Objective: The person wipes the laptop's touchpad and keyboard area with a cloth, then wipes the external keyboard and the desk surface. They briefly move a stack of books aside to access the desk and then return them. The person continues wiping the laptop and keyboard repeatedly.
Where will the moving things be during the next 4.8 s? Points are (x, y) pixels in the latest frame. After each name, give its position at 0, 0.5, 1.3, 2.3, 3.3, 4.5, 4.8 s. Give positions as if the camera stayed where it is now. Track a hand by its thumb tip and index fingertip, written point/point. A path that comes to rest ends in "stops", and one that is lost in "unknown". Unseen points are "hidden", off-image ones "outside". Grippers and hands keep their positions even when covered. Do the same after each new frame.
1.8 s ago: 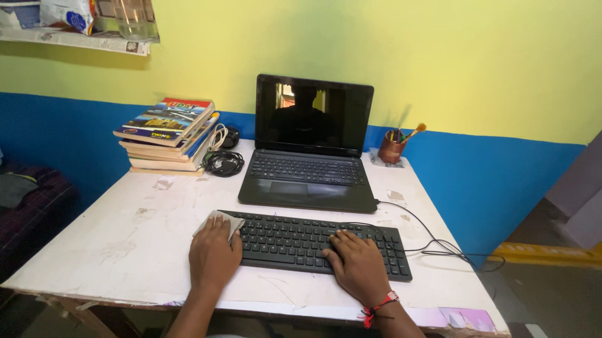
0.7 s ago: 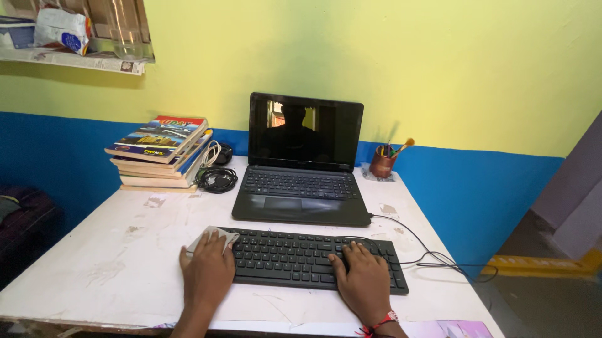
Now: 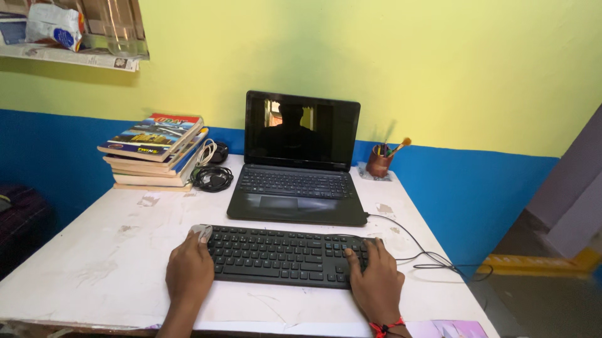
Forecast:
small grey-white cloth: (200, 234) (204, 236) (324, 258) (345, 247) (344, 249) (378, 237) (362, 247)
left hand: (202, 240)/(195, 231) (209, 245)/(206, 235) (321, 267)/(317, 257) (270, 255)/(253, 234) (258, 253)/(248, 240) stops
right hand: (349, 252)/(367, 241) (347, 256)/(365, 244) (321, 281)/(329, 244) (321, 264)/(328, 248) (347, 263)/(344, 247) (385, 247)/(382, 235) (377, 253)/(374, 243)

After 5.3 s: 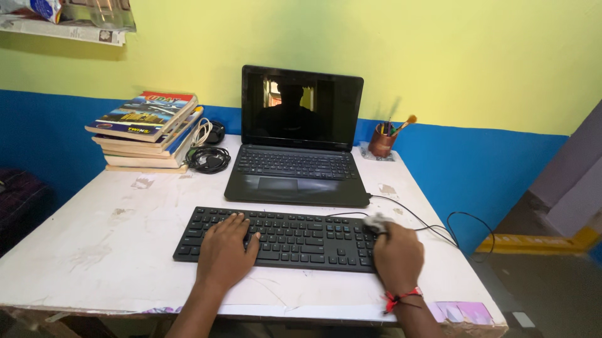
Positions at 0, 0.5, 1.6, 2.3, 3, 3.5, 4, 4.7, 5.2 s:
small grey-white cloth: (378, 223) (382, 221) (342, 230) (357, 223) (365, 223) (363, 218) (355, 222) (311, 190) (315, 184)
left hand: (255, 233)/(246, 220) (254, 234)/(245, 221) (255, 233)/(246, 221) (253, 234)/(243, 221) (252, 234)/(243, 220) (251, 235)/(242, 221) (251, 235)/(243, 219) (259, 201)/(250, 190) (263, 201)/(249, 179)
right hand: (383, 234)/(383, 225) (388, 230)/(386, 218) (355, 244)/(348, 232) (366, 236)/(362, 222) (368, 234)/(364, 224) (368, 234)/(366, 219) (362, 237)/(363, 217) (327, 200)/(316, 188) (317, 196)/(312, 192)

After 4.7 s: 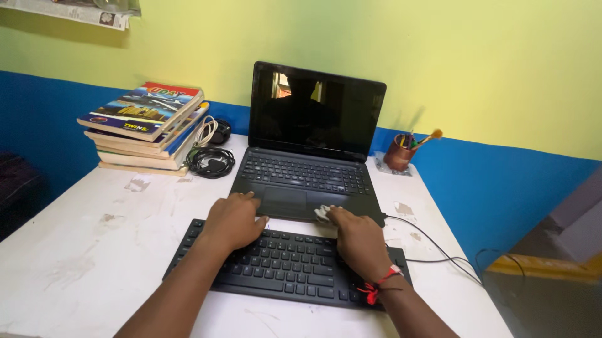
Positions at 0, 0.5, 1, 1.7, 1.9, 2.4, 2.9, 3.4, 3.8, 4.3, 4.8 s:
small grey-white cloth: (325, 214) (328, 202) (325, 193) (351, 186) (366, 194) (336, 200) (342, 196) (357, 198) (368, 196) (360, 191) (356, 193)
left hand: (266, 221)/(256, 207) (269, 217)/(255, 190) (273, 208)/(254, 188) (276, 204)/(255, 184) stops
right hand: (344, 227)/(331, 212) (330, 216)/(324, 211) (314, 207)/(317, 193) (334, 198)/(341, 184) (366, 204)/(356, 191) (338, 216)/(334, 203) (344, 212)/(339, 198) (359, 207)/(354, 196) (365, 202)/(365, 193) (352, 203)/(357, 189) (355, 207)/(349, 194)

